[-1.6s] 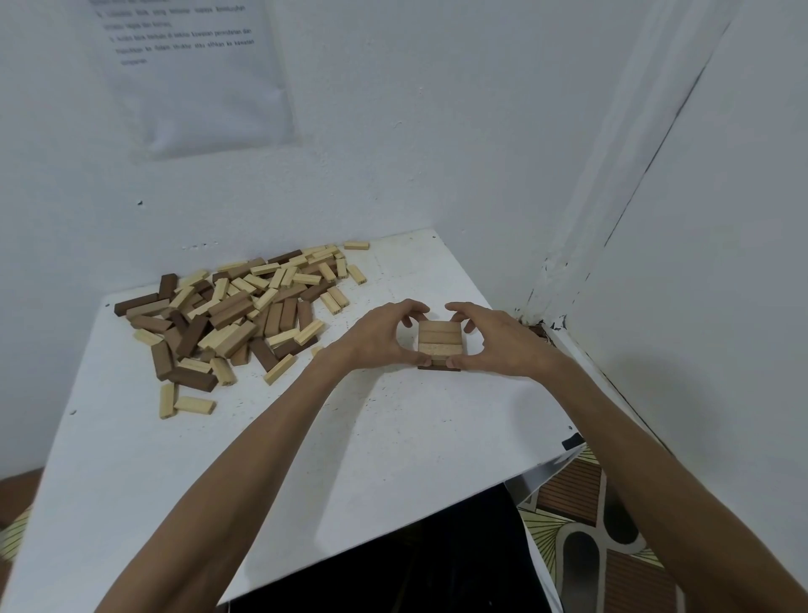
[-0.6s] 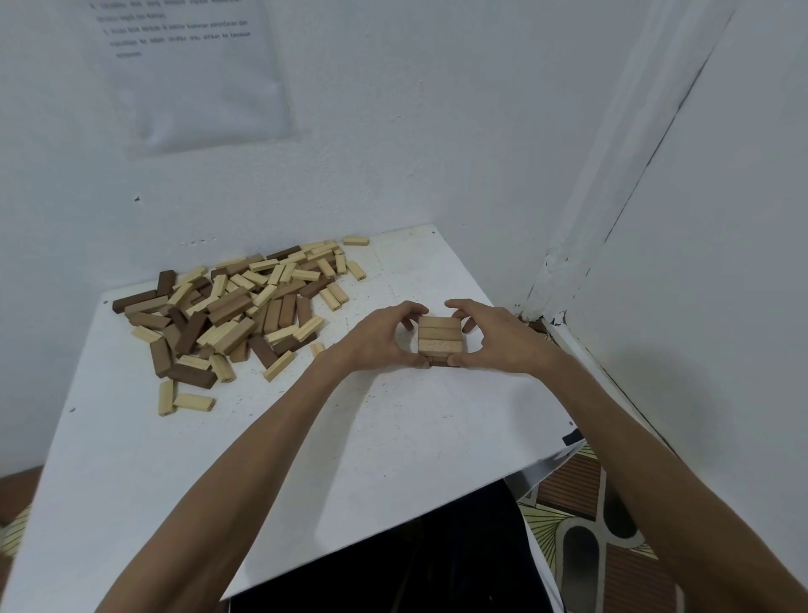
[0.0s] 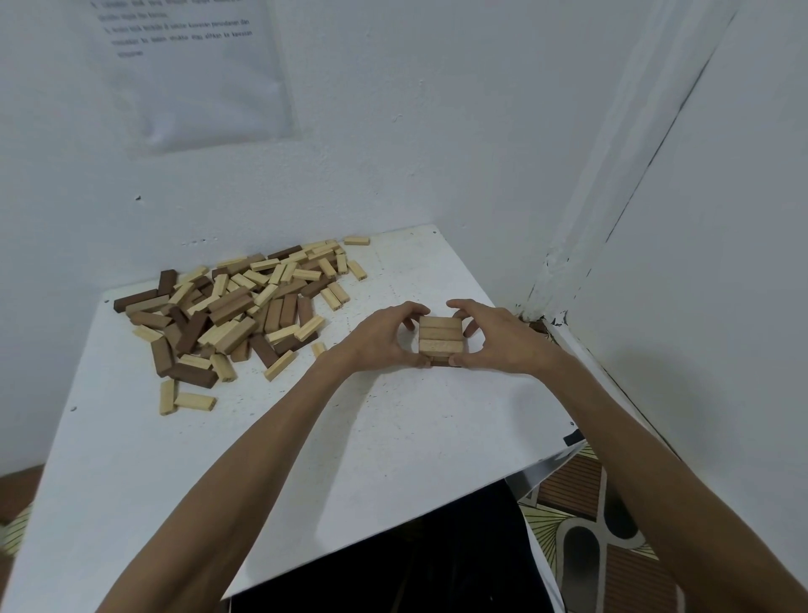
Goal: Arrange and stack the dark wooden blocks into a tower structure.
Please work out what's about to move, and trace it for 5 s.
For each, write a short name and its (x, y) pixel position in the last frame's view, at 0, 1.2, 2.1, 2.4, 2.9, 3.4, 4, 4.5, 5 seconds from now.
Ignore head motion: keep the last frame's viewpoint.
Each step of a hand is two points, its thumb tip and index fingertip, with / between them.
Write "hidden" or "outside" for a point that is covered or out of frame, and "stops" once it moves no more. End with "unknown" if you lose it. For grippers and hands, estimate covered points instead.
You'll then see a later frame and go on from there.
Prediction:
tan wooden block: (235, 336) (235, 336) (235, 336) (235, 336) hidden hidden (259, 325) (265, 320) (280, 384)
medium brown wooden block: (288, 311) (288, 311) (288, 311) (288, 311) (288, 311) (288, 311) (302, 319) (306, 311) (314, 392)
reddish brown wooden block: (306, 310) (306, 310) (306, 310) hidden hidden hidden hidden (312, 322) (319, 407)
left hand: (430, 365)/(426, 312) (429, 356)/(428, 314) (397, 344)/(389, 304) (336, 343)/(332, 322) (235, 345)/(241, 322) (245, 325)/(242, 306) (260, 335)/(256, 315) (266, 329)/(253, 301) (289, 384)/(267, 359)
right hand: (450, 361)/(447, 303) (451, 362)/(450, 303) (421, 340)/(426, 287) (364, 349)/(364, 317) (289, 344)/(292, 328) (324, 312)/(287, 306) (324, 320)/(279, 301) (309, 325)/(292, 272) (317, 416)/(301, 332)

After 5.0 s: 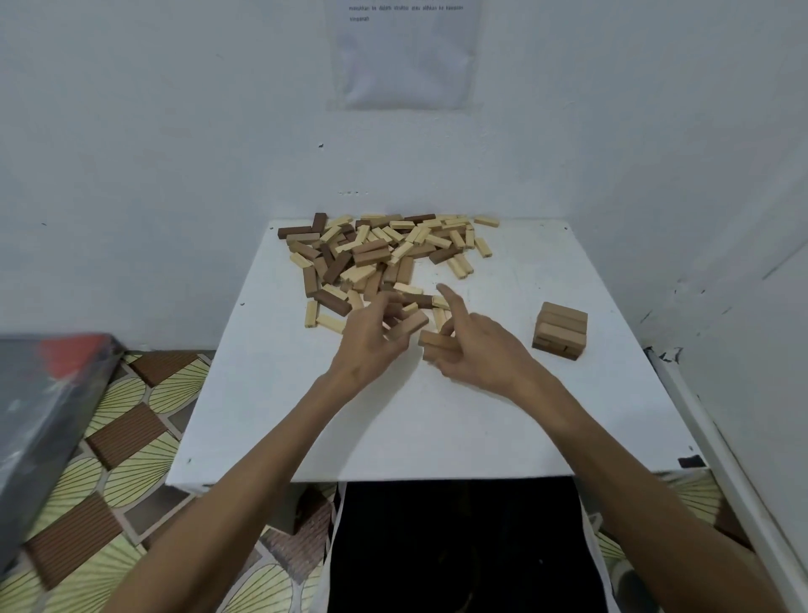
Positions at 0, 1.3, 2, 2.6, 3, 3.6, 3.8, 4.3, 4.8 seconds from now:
tan wooden block: (408, 326) (422, 364) (466, 336) (548, 313) stops
medium brown wooden block: (438, 340) (438, 365) (481, 338) (564, 317) stops
reddish brown wooden block: (441, 354) (454, 365) (498, 340) (583, 320) stops
left hand: (417, 328)/(403, 301) (432, 388)/(422, 312) (471, 360)/(464, 288) (556, 334)/(553, 272) (566, 331)/(561, 273) (560, 334)/(557, 276) (562, 334)/(559, 275) (564, 334)/(558, 279) (548, 348)/(544, 279)
right hand: (436, 361)/(440, 284) (442, 389)/(464, 312) (485, 364)/(506, 288) (563, 339)/(593, 274) (569, 338)/(595, 276) (567, 339)/(593, 278) (567, 340)/(592, 280) (566, 340)/(592, 282) (564, 357)/(592, 289)

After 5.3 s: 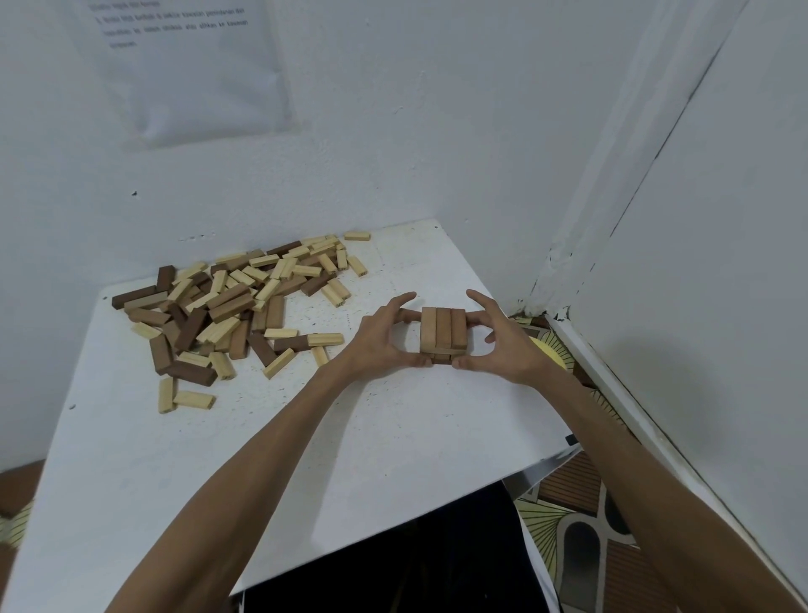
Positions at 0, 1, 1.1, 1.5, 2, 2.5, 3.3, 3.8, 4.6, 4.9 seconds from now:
orange-brown wooden block: (239, 337) (239, 337) (239, 337) (239, 337) hidden hidden hidden (264, 338) (270, 417) (271, 416)
dark brown wooden block: (261, 348) (261, 348) (261, 348) (261, 348) hidden hidden (262, 348) (271, 347) (271, 434) (272, 434)
dark brown wooden block: (290, 343) (290, 343) (290, 343) (290, 343) (290, 343) (284, 345) (302, 340) (303, 341) (322, 431) (320, 433)
left hand: (432, 364)/(414, 296) (430, 355)/(412, 293) (430, 356)/(411, 292) (404, 345)/(398, 307) (277, 362)/(280, 352) (249, 352)/(237, 331) (273, 351)/(247, 357) (275, 355)/(247, 325) (279, 442)/(253, 389) (260, 451)/(237, 397)
right hand: (455, 367)/(470, 295) (451, 356)/(463, 294) (450, 358)/(464, 294) (433, 333)/(441, 287) (309, 363)/(310, 347) (306, 345)/(291, 347) (321, 343)/(307, 314) (322, 344)/(305, 309) (332, 435)/(313, 381) (328, 437)/(313, 377)

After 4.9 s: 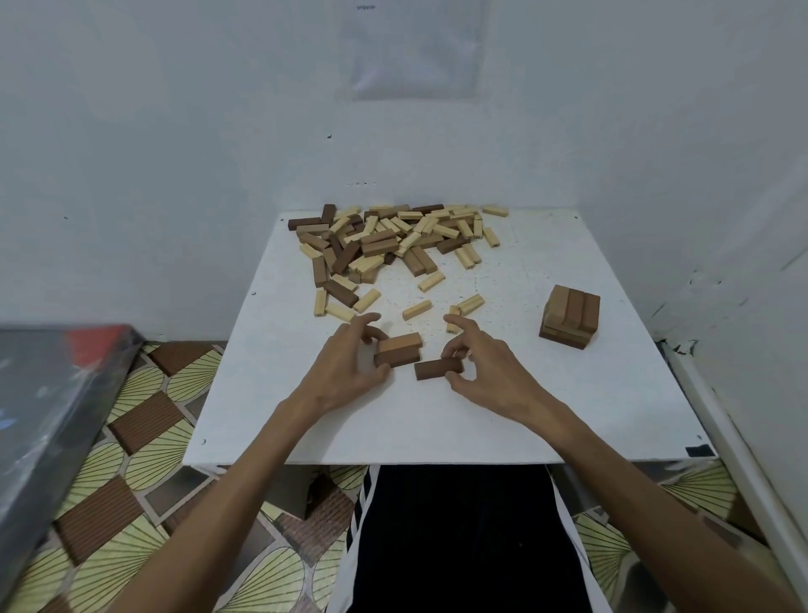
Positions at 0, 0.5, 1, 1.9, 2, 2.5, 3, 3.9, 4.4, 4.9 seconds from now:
orange-brown wooden block: (399, 343) (405, 345) (411, 341) (416, 343) (416, 343) (417, 342) (418, 342) (421, 343) (505, 298) (584, 284)
dark brown wooden block: (398, 356) (413, 359) (415, 356) (416, 356) (417, 356) (417, 355) (418, 355) (421, 355) (503, 310) (580, 296)
dark brown wooden block: (438, 368) (427, 367) (427, 364) (417, 371) (417, 371) (418, 369) (418, 369) (423, 369) (502, 324) (580, 308)
left hand: (388, 365)/(379, 317) (396, 376)/(400, 308) (434, 379)/(394, 316) (410, 387)/(399, 316) (409, 383)/(403, 332) (411, 380)/(402, 342) (412, 379)/(402, 341) (415, 380)/(409, 324) (491, 334)/(489, 280) (565, 317)/(570, 267)
right hand: (446, 372)/(446, 317) (434, 380)/(454, 310) (443, 361)/(442, 300) (425, 385)/(428, 303) (425, 383)/(426, 314) (427, 380)/(427, 332) (429, 380)/(427, 333) (432, 378)/(424, 305) (513, 335)/(514, 262) (586, 321)/(596, 259)

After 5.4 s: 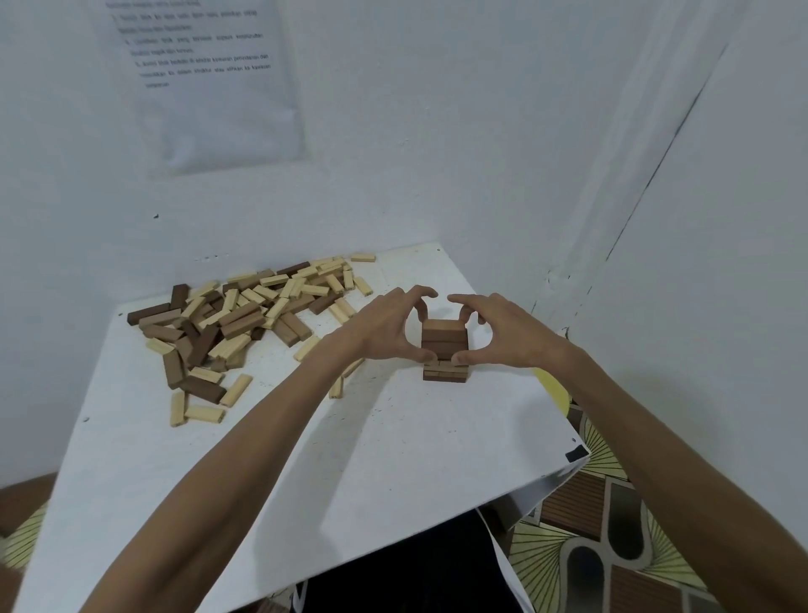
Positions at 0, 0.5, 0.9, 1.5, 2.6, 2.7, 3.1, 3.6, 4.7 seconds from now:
walnut brown wooden block: (242, 325) (242, 325) (242, 325) (242, 325) hidden hidden hidden (249, 324) (276, 417)
light brown wooden block: (284, 332) (284, 332) (284, 332) (284, 332) hidden hidden hidden hidden (315, 432)
medium brown wooden block: (297, 326) (297, 326) (297, 326) (297, 326) hidden hidden hidden hidden (320, 417)
left hand: (434, 356)/(433, 296) (435, 357)/(434, 297) (438, 357)/(436, 298) (437, 356)/(434, 303) (393, 349)/(389, 314) (370, 351)/(368, 326) (273, 364)/(276, 352) (241, 339)/(238, 309) (273, 428)/(265, 402)
right hand: (452, 358)/(449, 298) (454, 359)/(452, 299) (457, 360)/(455, 300) (458, 361)/(455, 304) (415, 351)/(412, 309) (395, 354)/(391, 319) (319, 363)/(312, 345) (289, 341)/(291, 341) (331, 446)/(307, 381)

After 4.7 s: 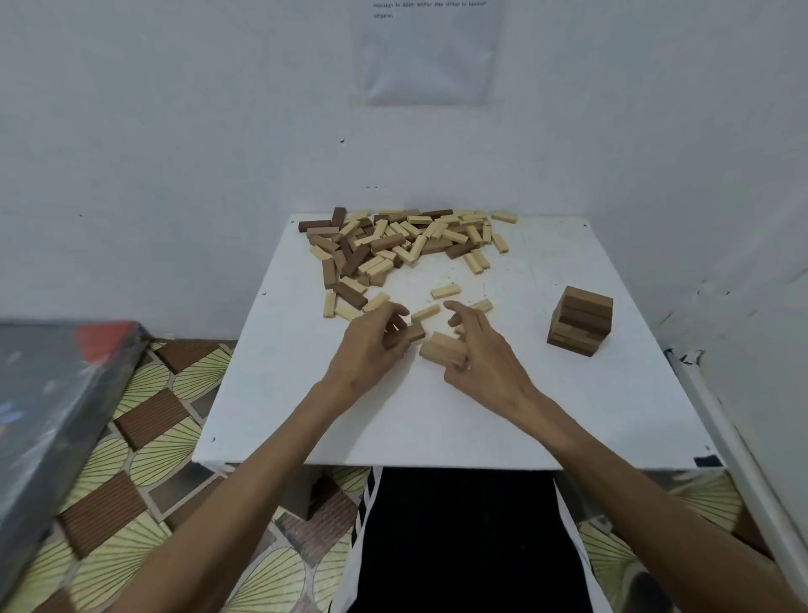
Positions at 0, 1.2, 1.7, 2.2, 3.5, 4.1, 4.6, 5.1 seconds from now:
walnut brown wooden block: (407, 335) (418, 356) (419, 356) (417, 354) (576, 282) (578, 294) stops
light brown wooden block: (441, 355) (433, 357) (434, 356) (432, 355) (592, 285) (594, 298) stops
medium brown wooden block: (448, 344) (450, 358) (450, 358) (447, 355) (607, 290) (610, 303) stops
left hand: (407, 340)/(405, 317) (425, 378)/(415, 311) (431, 380)/(420, 310) (431, 379)/(410, 303) (592, 306)/(585, 243) (589, 317)/(586, 254) (593, 318)/(588, 259) (582, 331)/(580, 262)
right hand: (453, 371)/(447, 307) (435, 381)/(455, 308) (442, 381)/(463, 305) (437, 381)/(451, 307) (588, 310)/(615, 248) (592, 322)/(619, 260) (591, 324)/(617, 265) (594, 336)/(623, 267)

